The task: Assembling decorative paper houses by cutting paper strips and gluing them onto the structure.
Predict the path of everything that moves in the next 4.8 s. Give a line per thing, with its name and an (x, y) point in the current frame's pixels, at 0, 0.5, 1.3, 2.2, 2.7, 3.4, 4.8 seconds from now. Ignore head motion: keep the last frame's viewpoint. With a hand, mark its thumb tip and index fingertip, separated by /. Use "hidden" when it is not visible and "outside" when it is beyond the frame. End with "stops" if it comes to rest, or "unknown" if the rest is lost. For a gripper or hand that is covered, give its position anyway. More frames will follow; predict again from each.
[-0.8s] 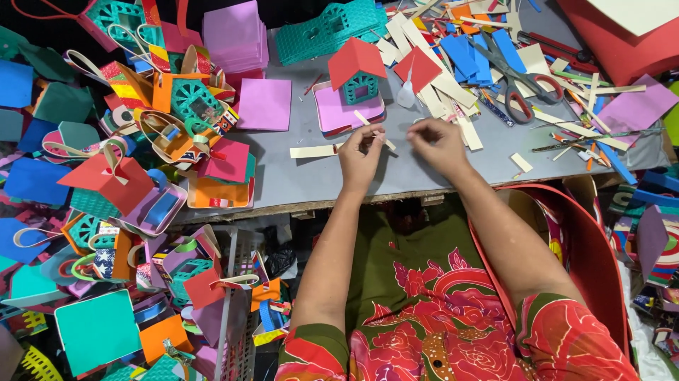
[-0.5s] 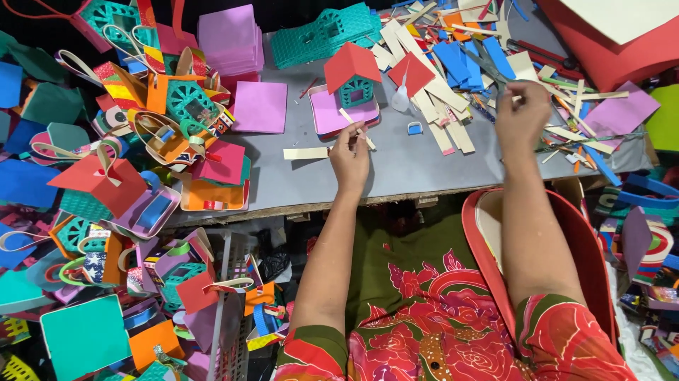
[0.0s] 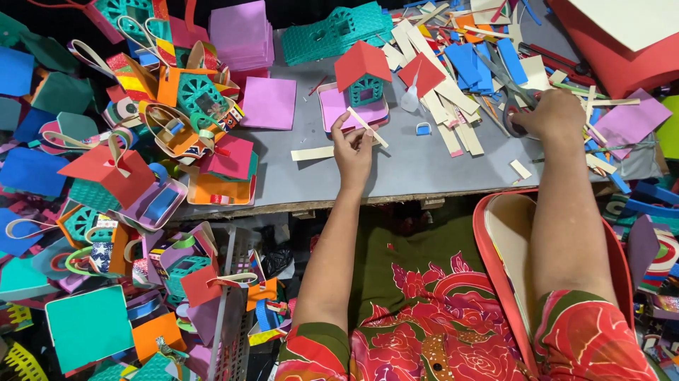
narrow cream paper strip: (367, 127) (366, 126) (344, 91) (350, 99) (346, 105) (347, 106) (348, 110)
gray-handled scissors: (510, 88) (506, 97) (409, 151) (403, 149) stops
left hand: (369, 134)/(349, 115) (368, 134)/(351, 114) (347, 96)/(318, 83) (351, 112)/(367, 97) (360, 122)/(367, 113) (363, 124)/(370, 118) (363, 128)/(370, 122)
right hand: (512, 118)/(540, 110) (490, 98)/(498, 90) (401, 167)/(406, 161) (399, 168)/(404, 165) (401, 171)/(406, 169) stops

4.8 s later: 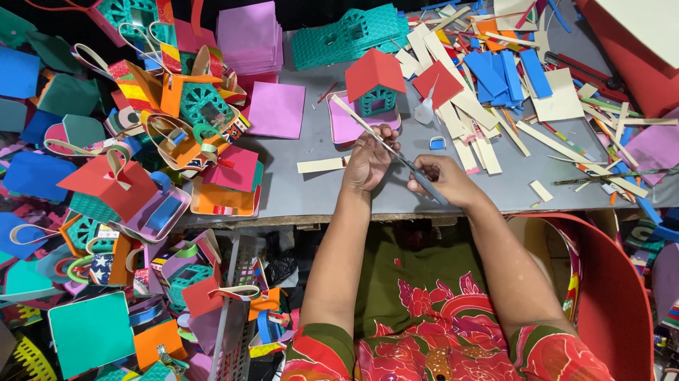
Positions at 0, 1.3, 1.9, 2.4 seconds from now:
left hand: (371, 136)/(378, 130) (365, 134)/(371, 128) stops

